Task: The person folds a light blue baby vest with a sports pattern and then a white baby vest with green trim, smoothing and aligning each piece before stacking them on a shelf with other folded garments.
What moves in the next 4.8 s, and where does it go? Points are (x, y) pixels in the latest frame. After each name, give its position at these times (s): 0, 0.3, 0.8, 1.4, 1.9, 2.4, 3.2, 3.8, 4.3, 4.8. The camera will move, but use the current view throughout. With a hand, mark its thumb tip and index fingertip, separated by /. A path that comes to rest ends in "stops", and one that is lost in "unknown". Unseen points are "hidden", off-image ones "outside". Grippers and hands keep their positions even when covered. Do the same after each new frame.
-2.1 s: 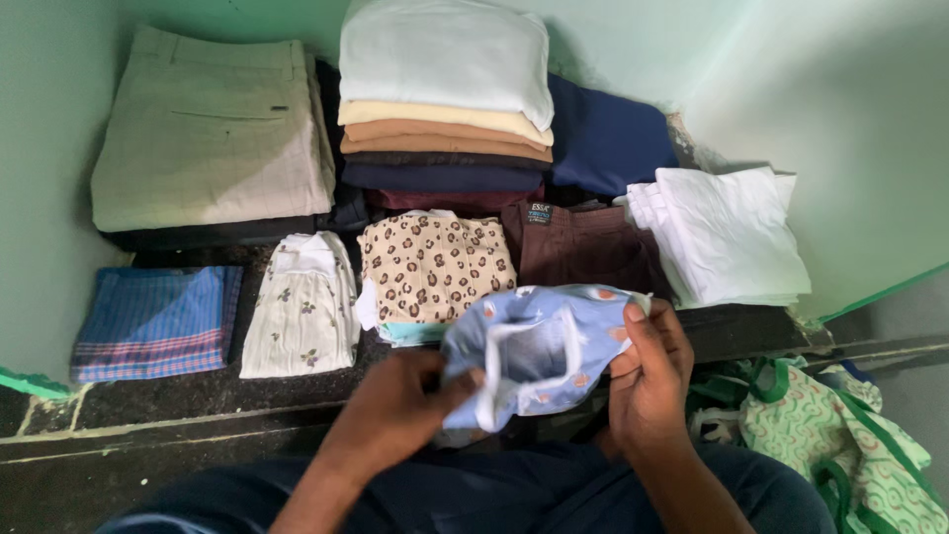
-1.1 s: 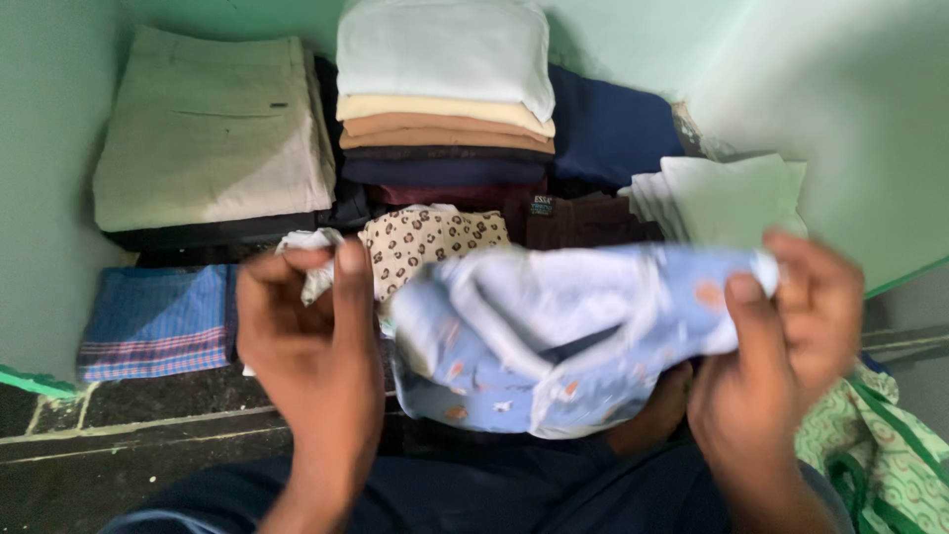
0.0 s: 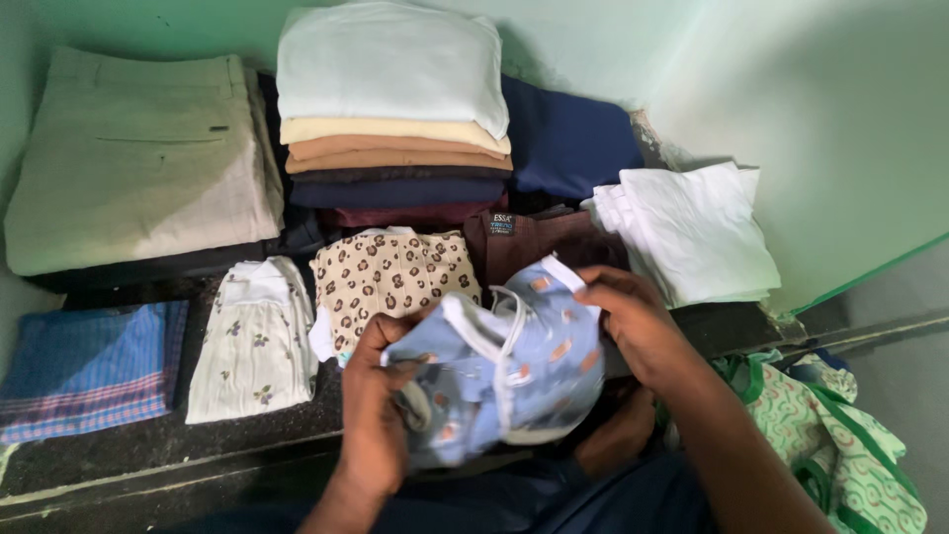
light blue sports-pattern baby vest: (501, 368) (479, 359) (516, 336) (528, 338) (437, 318) (447, 302) (450, 302) (454, 296) (451, 308) (435, 307)
left hand: (407, 362)/(417, 349) (370, 359)/(398, 340) (367, 183)/(366, 200) (428, 368)/(415, 349) (361, 212)/(317, 180) (434, 405)/(429, 358) (429, 397)/(426, 374) (356, 397)/(338, 383) (361, 438)/(342, 428) (382, 402)/(340, 389)
right hand: (579, 292)/(568, 281) (579, 311)/(562, 285) (570, 238)/(576, 211) (632, 290)/(628, 263) (594, 222)/(595, 209) (535, 380)/(530, 341) (555, 363)/(556, 351) (575, 347)/(579, 321) (564, 374)/(547, 323) (547, 329)/(548, 313)

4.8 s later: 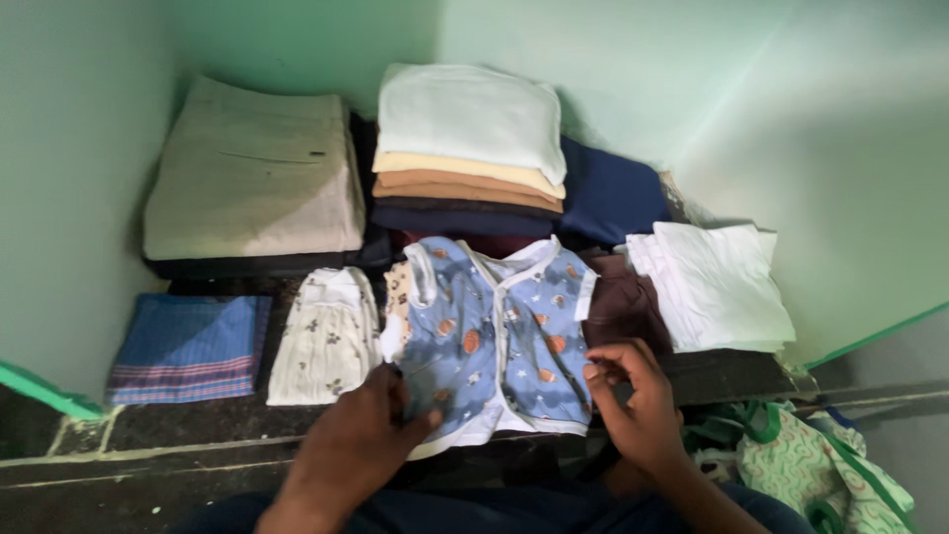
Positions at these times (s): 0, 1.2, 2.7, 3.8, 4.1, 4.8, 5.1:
light blue sports-pattern baby vest: (494, 338) (670, 350) (481, 356) (499, 359) (501, 332) (547, 327) (529, 341)
left hand: (435, 423)/(396, 409) (579, 496)/(589, 460) (384, 292)/(380, 284) (426, 305)/(419, 301) (425, 295)/(418, 293) (444, 319)/(452, 305) (414, 309)/(429, 299)
right hand: (588, 368)/(589, 354) (799, 253)/(810, 273) (591, 303)/(594, 296) (555, 273)/(567, 268) (595, 270)/(593, 266) (662, 276)/(653, 267) (669, 287)/(655, 272)

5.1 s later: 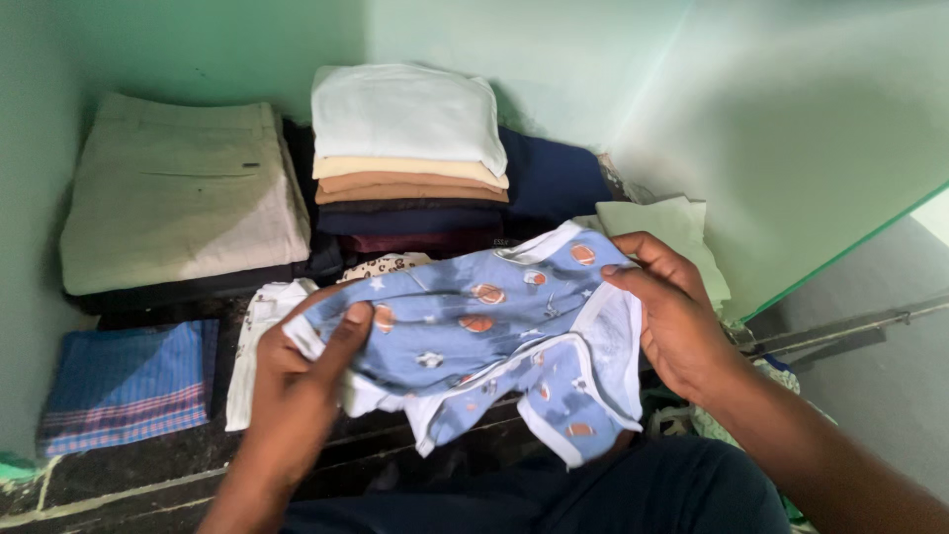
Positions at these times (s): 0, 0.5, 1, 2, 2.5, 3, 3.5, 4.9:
light blue sports-pattern baby vest: (482, 334) (432, 359) (458, 368) (519, 361) (511, 353) (480, 367) (489, 367) (502, 423)
left hand: (362, 312)/(377, 301) (364, 325)/(348, 320) (447, 301)/(448, 275) (506, 260)/(480, 250) (461, 291)/(443, 291) (389, 311)/(383, 328) (458, 338)/(458, 330) (474, 349)/(511, 350)
right hand: (612, 272)/(598, 259) (531, 320)/(536, 299) (531, 415)/(539, 396) (600, 361)/(601, 337) (605, 324)/(595, 314) (586, 353)/(581, 330) (547, 363)/(527, 325) (540, 415)/(525, 408)

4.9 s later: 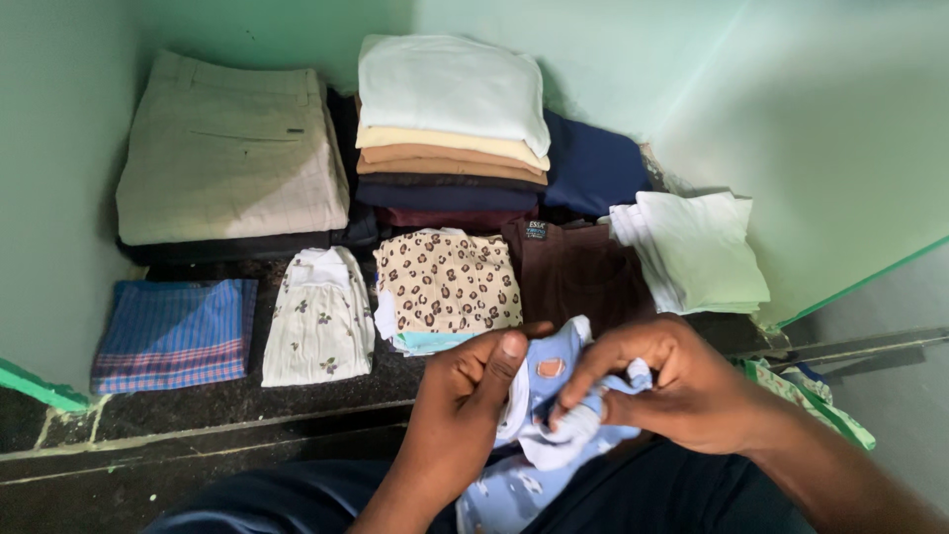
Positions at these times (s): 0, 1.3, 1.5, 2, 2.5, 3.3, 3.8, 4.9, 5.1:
light blue sports-pattern baby vest: (546, 415) (567, 381) (569, 382) (568, 377) (544, 373) (513, 387) (503, 369) (558, 371) (592, 356)
left hand: (521, 339)/(556, 341) (559, 397)/(565, 354) (559, 397)/(555, 367) (550, 397)/(538, 368) (524, 385)/(509, 350) (492, 329)/(491, 327) (469, 334)/(483, 335) (533, 388)/(530, 356) (532, 374)/(516, 357)
right hand: (586, 411)/(571, 403) (620, 329)/(610, 314) (621, 329)/(613, 313) (631, 322)/(625, 306) (613, 336)/(608, 300) (593, 330)/(592, 311) (559, 369)/(559, 329) (628, 301)/(611, 297) (667, 270)/(642, 278)

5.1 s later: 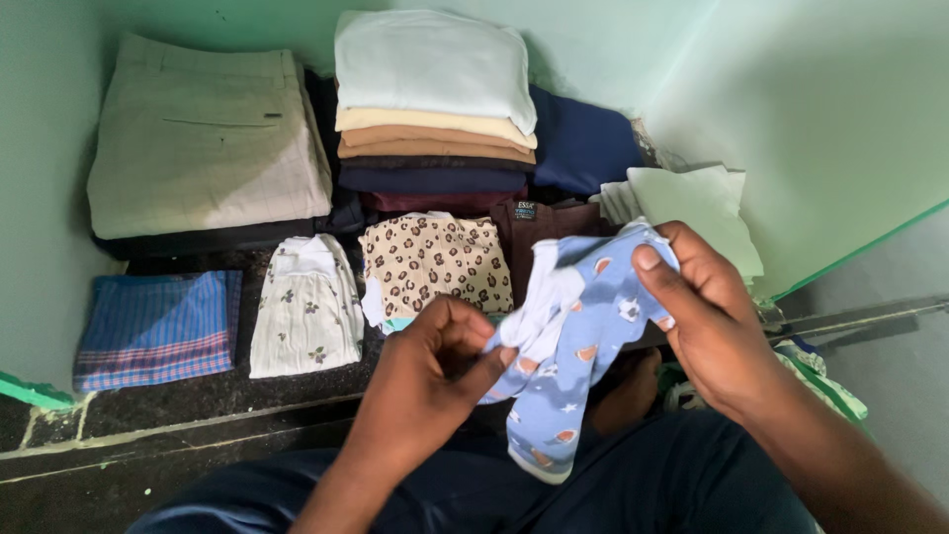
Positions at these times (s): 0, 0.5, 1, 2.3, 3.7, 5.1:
light blue sports-pattern baby vest: (571, 338) (566, 335) (566, 349) (551, 356) (433, 295) (435, 297)
left hand: (511, 359)/(496, 342) (517, 356)/(503, 349) (495, 341)/(491, 309) (436, 383)/(433, 374) (345, 278)/(346, 258) (374, 273)/(359, 274)
right hand: (643, 248)/(619, 258) (637, 254)/(616, 255) (652, 243)/(629, 245) (679, 297)/(655, 266) (464, 268)/(453, 247) (460, 359)/(451, 336)

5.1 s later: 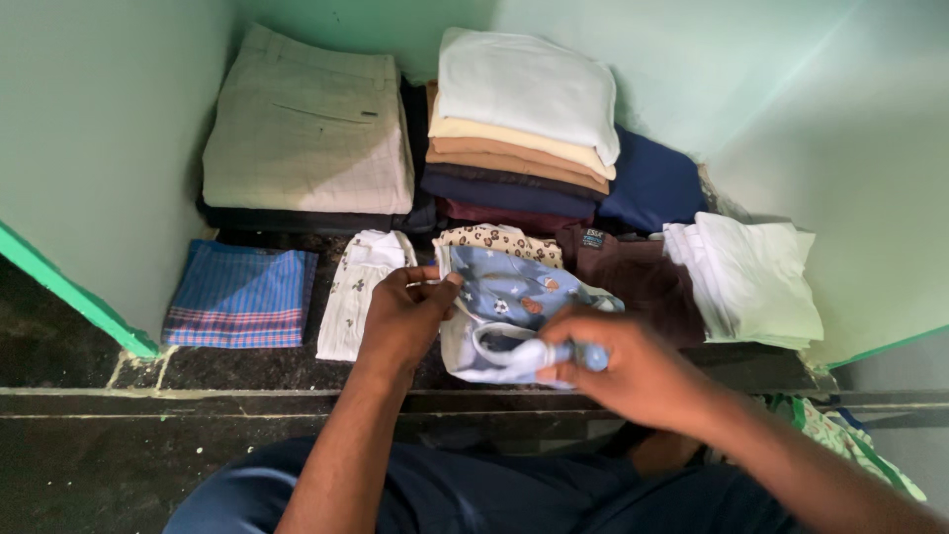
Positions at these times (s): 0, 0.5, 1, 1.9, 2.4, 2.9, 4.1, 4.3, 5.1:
light blue sports-pattern baby vest: (519, 311) (524, 319) (528, 319) (541, 319) (522, 320) (553, 304) (641, 373) (590, 405) (571, 349)
left hand: (461, 279)/(441, 277) (441, 272)/(423, 264) (458, 261)/(451, 247) (477, 269)/(463, 252) (454, 272)/(428, 262) (451, 256)/(443, 239) (552, 338)/(542, 347) (566, 343)/(565, 365) (574, 344)/(559, 329)
right hand: (543, 376)/(535, 352) (482, 254)/(474, 252) (486, 255)/(484, 249) (612, 359)/(635, 352) (593, 314)/(605, 297) (667, 319)/(669, 301) (729, 336)/(663, 318) (643, 340)/(583, 349) (630, 332)/(643, 296)

